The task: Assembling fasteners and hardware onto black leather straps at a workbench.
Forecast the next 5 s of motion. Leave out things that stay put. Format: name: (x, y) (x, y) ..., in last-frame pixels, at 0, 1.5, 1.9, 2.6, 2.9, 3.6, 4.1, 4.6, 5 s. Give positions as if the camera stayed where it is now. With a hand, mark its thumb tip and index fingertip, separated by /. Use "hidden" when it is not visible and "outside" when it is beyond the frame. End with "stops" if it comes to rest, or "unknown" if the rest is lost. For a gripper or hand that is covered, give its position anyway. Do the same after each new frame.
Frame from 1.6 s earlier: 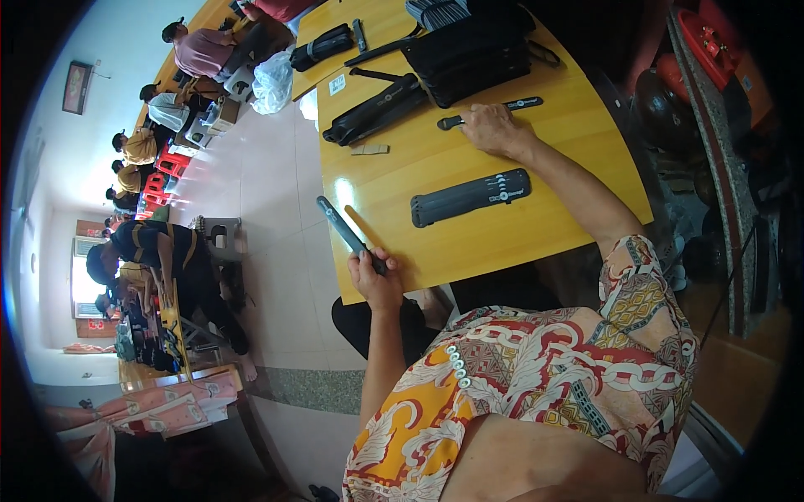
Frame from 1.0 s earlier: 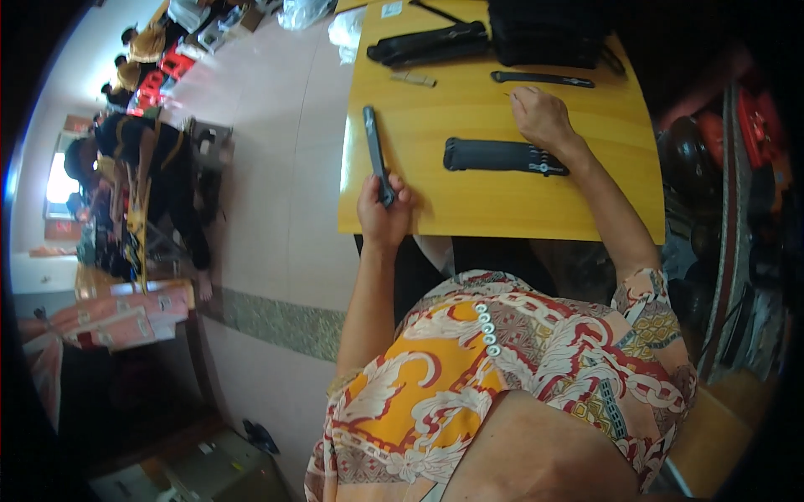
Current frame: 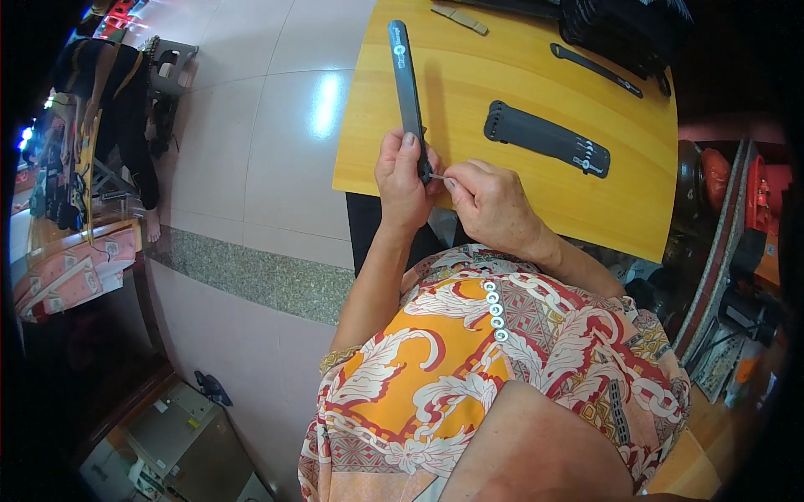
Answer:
stack of black straps with white logo: (410, 103) (432, 107) (424, 108) (412, 116) (421, 122) (421, 121) (409, 117) (421, 114) (421, 139)
left hand: (408, 134)/(421, 131) (430, 138)/(434, 134) (435, 129)/(447, 148) (426, 128)/(439, 142) (429, 131)/(438, 135) (431, 182)/(424, 165) (418, 176)/(401, 154) (400, 164)/(374, 138) (408, 175)/(386, 143)
right hand: (454, 185)/(453, 180) (457, 182)/(462, 182) (453, 187)/(460, 184) (455, 197)/(460, 196) (457, 192)/(457, 173) (434, 163)/(426, 170) (433, 175)/(419, 165) (411, 175)/(408, 164) (433, 103)/(428, 95)

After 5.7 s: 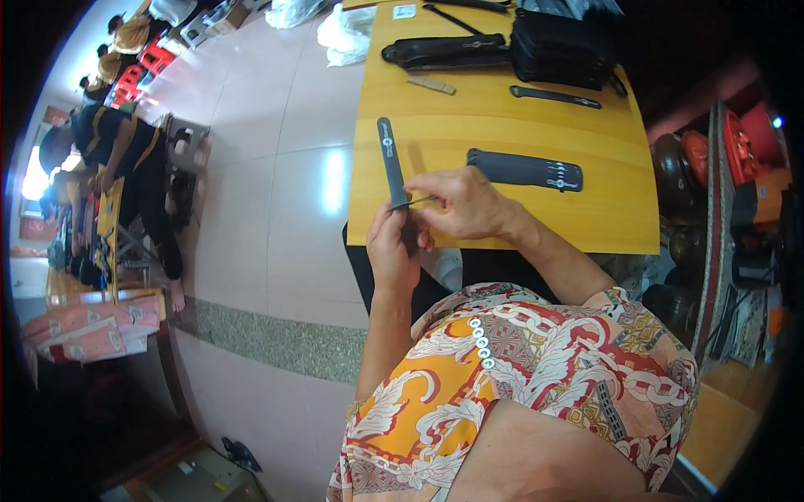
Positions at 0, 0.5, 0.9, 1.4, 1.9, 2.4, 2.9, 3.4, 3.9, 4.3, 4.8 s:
stack of black straps with white logo: (397, 183) (455, 225) (430, 200) (394, 196) (414, 187) (414, 197) (416, 198) (415, 197) (416, 192) (417, 180) (422, 176)
black strap with white logo: (410, 203) (453, 163) (663, 121) (561, 122) stops
small thin metal pick tool: hidden hidden hidden hidden hidden (431, 247) (434, 247) (438, 246) (451, 253) hidden hidden
left hand: (397, 210)/(410, 204) (448, 223)/(463, 223) (420, 229)/(435, 231) (396, 222)/(406, 212) (404, 213)/(424, 203) (408, 219)/(427, 214) (414, 222)/(428, 217) (418, 218)/(429, 217) (433, 224)/(431, 215) stops
right hand: (424, 205)/(414, 189) (462, 137)/(465, 140) (667, 88)/(669, 93) (539, 120)/(542, 118) (486, 194)/(482, 189) (447, 248)/(445, 243) (449, 249)/(447, 246) (454, 247)/(451, 244) (455, 253)/(459, 260) (456, 252)/(461, 257) (451, 248)/(458, 261)

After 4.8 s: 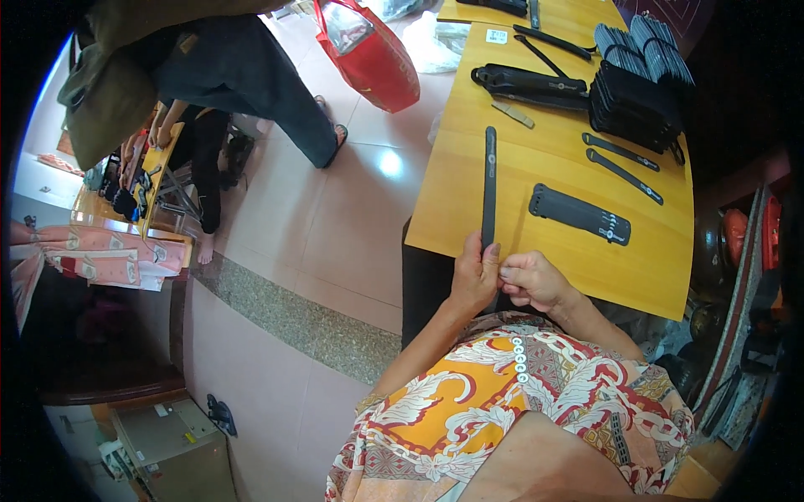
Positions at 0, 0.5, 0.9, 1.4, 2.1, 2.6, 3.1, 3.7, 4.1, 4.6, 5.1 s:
stack of black straps with white logo: (490, 197) (492, 193) (480, 197) (486, 190) (479, 193) (477, 188) (471, 193) (480, 183) (475, 186) (487, 187) (471, 189)
left hand: (494, 246)/(490, 233) (494, 241)/(490, 225) (492, 246)/(489, 221) (491, 247)/(490, 225) (496, 254)/(488, 228) (490, 248)/(486, 226) (486, 242)/(483, 228) (476, 225)/(489, 236) (477, 230)/(487, 228) (471, 221)/(492, 229) (471, 208)/(483, 229)
right hand: (499, 271)/(503, 285) (498, 267)/(499, 276) (498, 258)/(502, 274) (496, 257)/(497, 265) (500, 264)/(500, 274) (493, 262)/(500, 264) (490, 258)/(496, 265) (494, 246)/(500, 250) (487, 253)/(494, 255) (489, 251)/(486, 264) (478, 262)/(482, 266)

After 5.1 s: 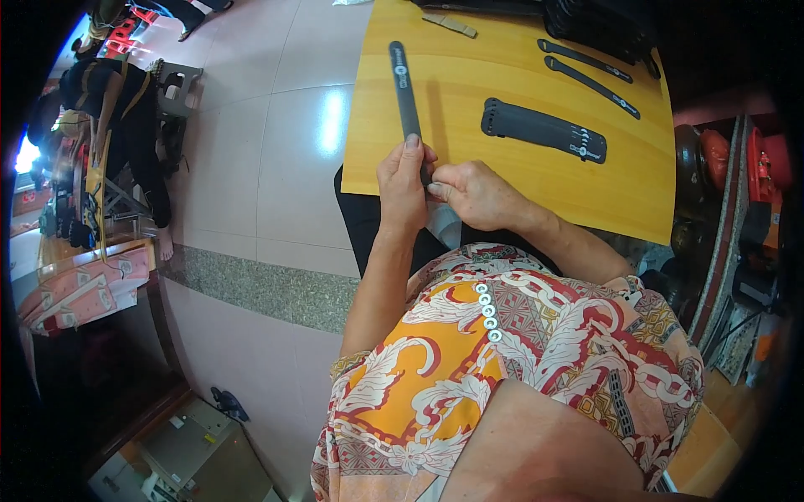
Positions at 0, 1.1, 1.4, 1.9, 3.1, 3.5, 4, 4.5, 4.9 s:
stack of black straps with white logo: (408, 114) (409, 136) (408, 138) (405, 135) (410, 107) (407, 139) (423, 127) (445, 122) (456, 132)
black strap with white logo: hidden hidden hidden hidden (378, 145) (389, 120) (417, 164) (455, 141) (462, 141)
left hand: (412, 136)/(430, 158) (416, 192)/(413, 159) (431, 200)/(418, 170) (424, 195)/(415, 177) (394, 164)/(396, 179) (406, 181)/(411, 181) (416, 162)/(412, 139) (429, 165)/(431, 144) (437, 170)/(443, 153)
right hand: (430, 197)/(437, 201) (435, 182)/(426, 174) (422, 170)/(420, 185) (410, 175)/(419, 192) (406, 146)/(397, 139) (410, 101)/(404, 97) (436, 156)/(423, 153) (456, 166)/(450, 151) (451, 155)/(454, 152)

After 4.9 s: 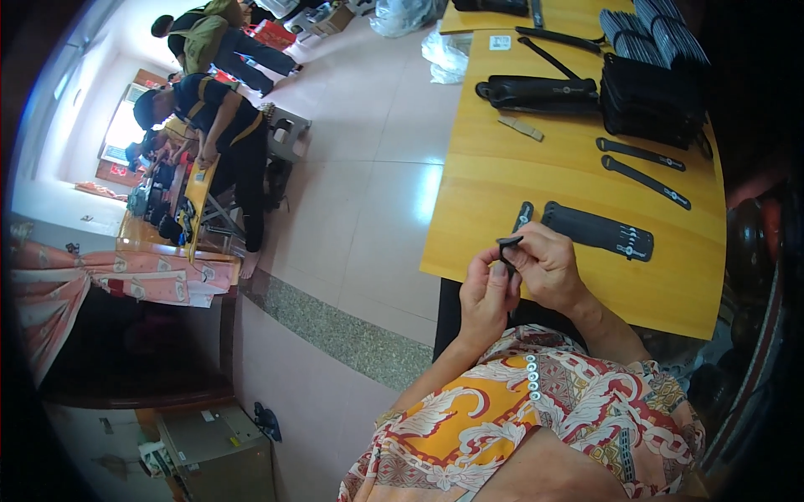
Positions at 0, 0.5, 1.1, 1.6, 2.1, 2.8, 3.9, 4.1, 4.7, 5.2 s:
stack of black straps with white logo: (516, 232) (580, 285) (457, 224) (490, 232) (482, 243) (493, 237) (502, 236) (503, 236) (505, 235) (533, 235)
black strap with white logo: (507, 246) (675, 194) (671, 219) (661, 212) stops
left hand: (497, 263)/(506, 248) (529, 312)/(540, 305) (461, 250)/(467, 238) (488, 263)/(493, 236) (493, 285)/(488, 247) (505, 287)/(505, 257) (506, 287)/(510, 262) (506, 287)/(509, 262) (510, 288)/(511, 262) (518, 296)/(521, 271)
right hand: (509, 253)/(511, 250) (716, 155)/(710, 158) (652, 210)/(657, 211) (633, 208)/(638, 200) (521, 291)/(521, 284) (522, 297)/(525, 295) (527, 295)/(529, 295) (527, 295)/(529, 295) (527, 295)/(530, 297) (532, 303)/(533, 302)

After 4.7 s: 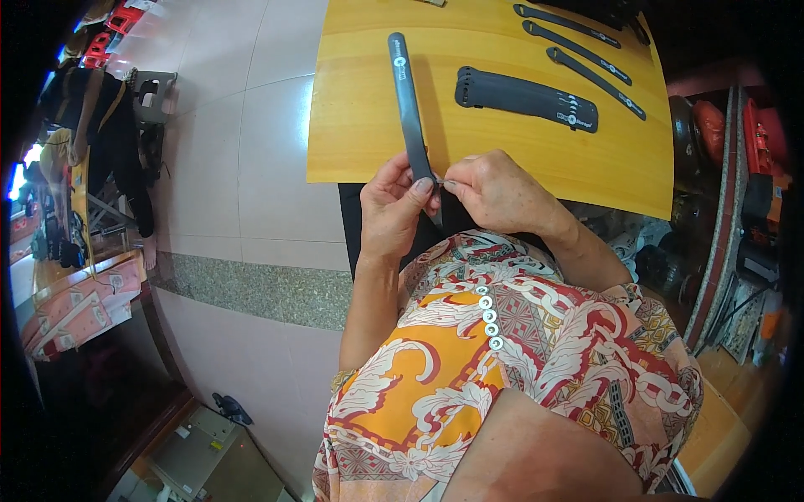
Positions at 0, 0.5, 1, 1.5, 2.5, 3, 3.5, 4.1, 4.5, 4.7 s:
stack of black straps with white logo: (410, 115) (447, 112) (444, 110) (408, 111) (394, 114) (409, 126) (403, 116) (389, 121) (377, 122) (387, 121)
left hand: (430, 181)/(423, 149) (442, 189)/(439, 159) (438, 187)/(438, 159) (414, 173)/(417, 159) (430, 140)/(436, 146) (427, 146)/(441, 155) (414, 187)/(407, 171) (390, 183)/(357, 164) (376, 187)/(348, 169) (377, 185)/(357, 167)
right hand: (454, 186)/(457, 188) (462, 196)/(462, 194) (453, 194)/(457, 194) (448, 182)/(448, 179) (444, 196)/(454, 205) (456, 189)/(450, 173) (433, 165)/(418, 159) (407, 181)/(394, 174) (398, 189)/(380, 177) (402, 199)/(393, 188)

